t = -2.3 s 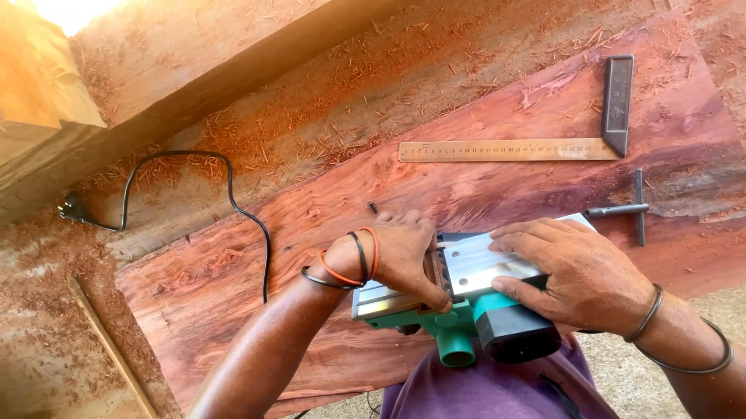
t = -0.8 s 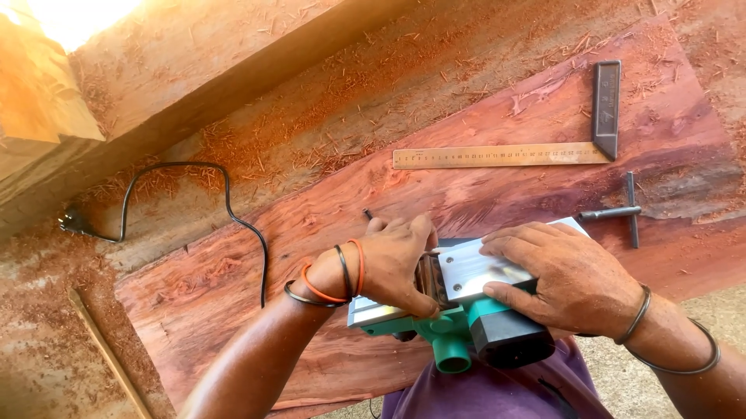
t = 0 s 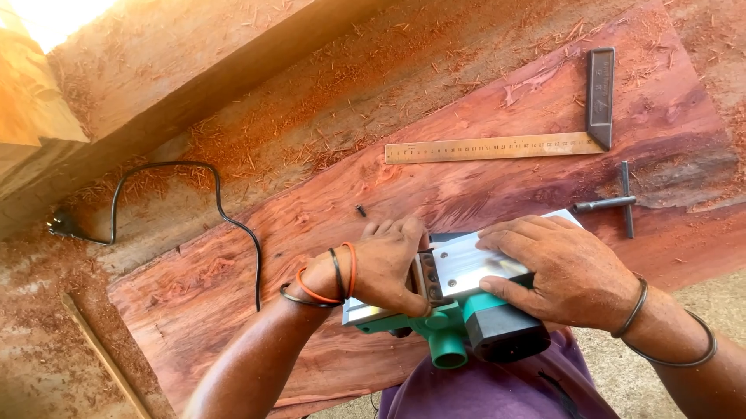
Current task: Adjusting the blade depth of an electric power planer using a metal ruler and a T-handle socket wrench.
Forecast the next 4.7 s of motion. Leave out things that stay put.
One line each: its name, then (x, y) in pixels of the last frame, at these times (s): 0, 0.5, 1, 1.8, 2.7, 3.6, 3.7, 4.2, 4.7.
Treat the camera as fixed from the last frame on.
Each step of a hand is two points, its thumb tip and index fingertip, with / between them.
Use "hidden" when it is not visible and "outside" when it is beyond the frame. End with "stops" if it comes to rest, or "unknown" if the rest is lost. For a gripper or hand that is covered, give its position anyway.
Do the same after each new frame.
green electric planer: (464, 291) (463, 296) (456, 290) (456, 288) (456, 292) (453, 289) (453, 289) (450, 282) (453, 280)
slotted planer blade: (418, 277) (421, 278) (427, 276) (428, 277) (429, 273) (428, 272) (429, 272) (379, 265) (383, 176)
left hand: (420, 313)/(416, 244) (422, 314)/(407, 244) (420, 305)/(404, 238) (421, 307)/(401, 240) (420, 305)/(408, 245) (422, 303)/(406, 240) (420, 298)/(407, 239) (360, 295)/(353, 231) (378, 218)/(346, 173)
right hand: (486, 285)/(479, 243) (443, 261)/(446, 243) (426, 248)/(430, 242) (430, 254)/(440, 249) (428, 289)/(428, 280) (430, 296)/(421, 286) (431, 296)/(425, 287) (438, 275)/(432, 251) (494, 253)/(496, 226)

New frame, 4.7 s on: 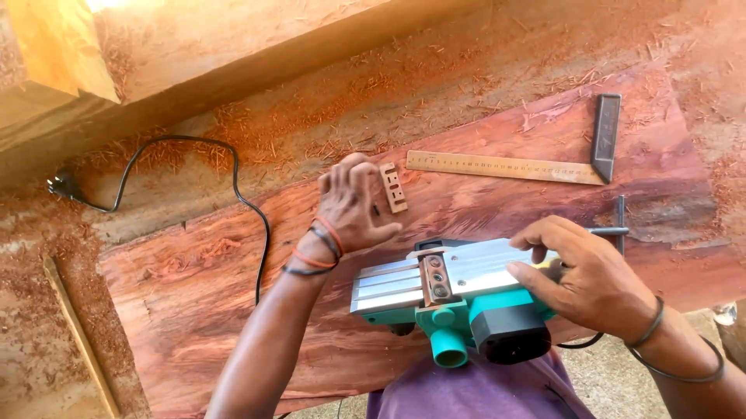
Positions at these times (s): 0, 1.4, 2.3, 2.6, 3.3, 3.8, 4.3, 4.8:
green electric planer: (472, 291) (518, 303) (523, 296) (510, 294) (492, 291) (488, 288) (488, 287) (480, 288)
T-handle socket wrench: hidden (621, 228) (621, 224) (633, 217) (638, 218) (639, 215) (667, 193) (497, 213)
left hand: (395, 223)/(372, 174) (447, 327)/(446, 309) (457, 322)/(460, 306) (443, 317)/(454, 299) (450, 337)/(453, 293) (437, 317)/(443, 296) (435, 317)/(454, 283) (429, 317)/(444, 283)
right hand: (516, 270)/(519, 245) (632, 229)/(635, 208) (618, 236)/(620, 219) (632, 230)/(632, 215) (631, 225)/(644, 204) (636, 221)/(650, 203) (683, 187)/(686, 179) (492, 192)/(503, 182)

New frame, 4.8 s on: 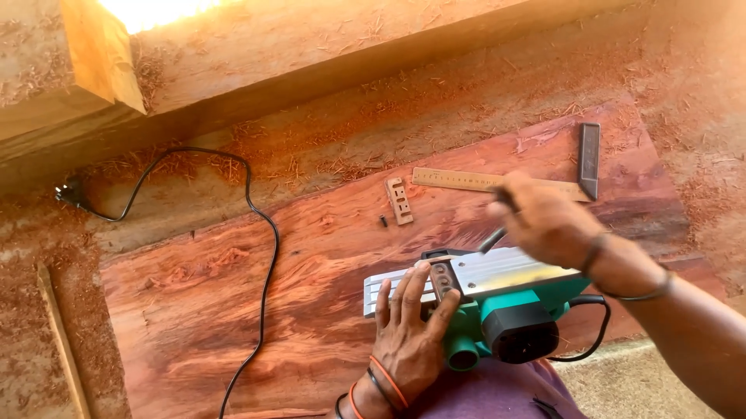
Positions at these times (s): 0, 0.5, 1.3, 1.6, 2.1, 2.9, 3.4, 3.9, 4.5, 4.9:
T-handle socket wrench: (499, 228) (443, 229) (444, 243) (444, 244) (446, 242) (448, 253) (449, 253) (472, 237) (460, 252) (453, 251)
left hand: (438, 327)/(454, 292) (432, 320)/(448, 290) (429, 324)/(450, 287) (431, 323)/(450, 288) (439, 310)/(453, 284) (445, 311)/(456, 289) (445, 313)/(455, 290) (440, 315)/(450, 290) stops
right hand: (495, 207)/(503, 199) (431, 223)/(444, 213) (439, 241)/(452, 231) (438, 242)/(456, 235) (443, 238)/(456, 231) (445, 245)/(462, 238) (475, 240)/(449, 248) (484, 234)/(465, 233) (452, 251)/(474, 263) (441, 255)/(456, 240)

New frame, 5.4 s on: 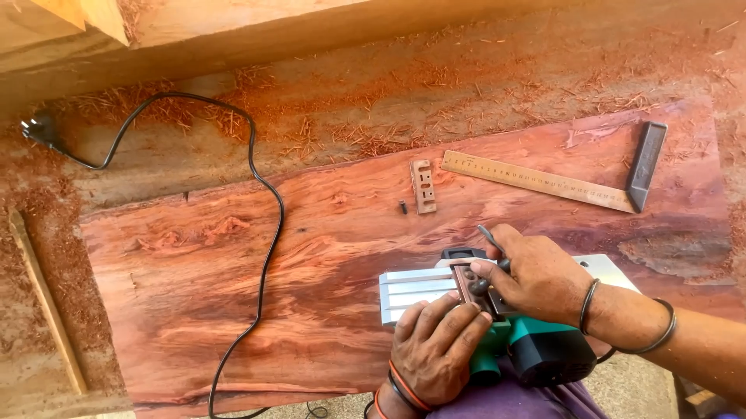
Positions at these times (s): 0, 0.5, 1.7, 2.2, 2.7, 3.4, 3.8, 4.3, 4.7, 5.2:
green electric planer: (515, 317) (520, 326) (511, 316) (506, 320) (509, 322) (513, 320) (510, 320) (509, 320) (505, 322) (500, 323)
T-handle socket wrench: (492, 263) (482, 282) (500, 279) (496, 276) (499, 283) (492, 295) (486, 291) (482, 253) (481, 255) (491, 279)
left hand: (468, 335)/(487, 313) (461, 335)/(480, 315) (460, 329)/(462, 308) (461, 337)/(469, 314) (472, 332)/(474, 319) (468, 328)/(467, 314) (469, 331)/(468, 317) (465, 329)/(464, 315) (464, 334)/(464, 317) (461, 334)/(460, 321)
right hand: (478, 267)/(492, 250) (487, 280)/(497, 263) (509, 266)/(507, 265) (481, 283)/(497, 266) (485, 285)/(507, 275) (502, 305)/(488, 288) (528, 297)/(491, 305) (490, 249)/(484, 239) (484, 250)/(489, 252) (499, 276)/(498, 269)

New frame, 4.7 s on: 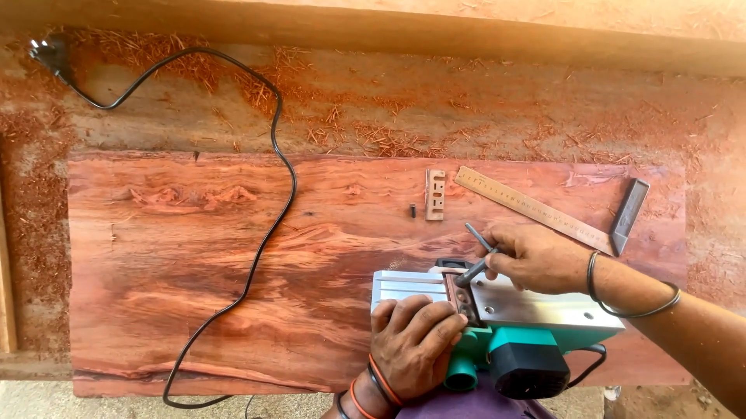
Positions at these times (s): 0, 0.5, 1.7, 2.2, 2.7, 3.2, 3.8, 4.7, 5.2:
T-handle socket wrench: (480, 263) (489, 286) (485, 274) (475, 288) (489, 278) (533, 236) (567, 255) stops
left hand: (459, 332)/(462, 316) (456, 332)/(458, 318) (457, 331)/(462, 317) (460, 333)/(463, 321) (460, 331)/(466, 320) (465, 333)/(471, 322) (460, 290)/(459, 287) (458, 297)/(456, 289) (456, 291)/(439, 289)
right hand: (484, 259)/(486, 263) (498, 284)/(495, 279) (493, 266)/(491, 264) (504, 288)/(489, 283) (528, 313)/(499, 289) (537, 236)/(531, 232) (550, 299)/(545, 272) (539, 300)/(539, 278) (503, 349)/(495, 321)

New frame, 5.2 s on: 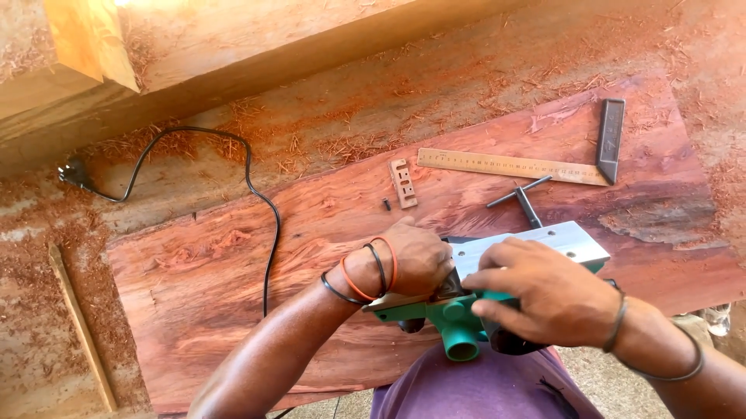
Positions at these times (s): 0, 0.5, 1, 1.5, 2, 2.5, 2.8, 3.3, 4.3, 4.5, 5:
metal try square ruler: (547, 169) (547, 169) (547, 169) (543, 169) (557, 152) stops
left hand: (444, 269)/(431, 271) (446, 271)/(439, 268) (449, 268)/(434, 267) (435, 271)/(438, 264) (435, 267)/(436, 263) (441, 267)/(437, 261) (437, 264)/(442, 261) (446, 265)/(440, 261) (449, 268)/(445, 261) stops
right hand: (480, 308)/(468, 283) (467, 319)/(452, 290) (471, 317)/(460, 288) (574, 183)/(578, 162) (524, 234)/(528, 205) (514, 272)/(515, 248) (518, 274)/(514, 251) (519, 273)/(518, 251) (525, 271)/(528, 254) stops

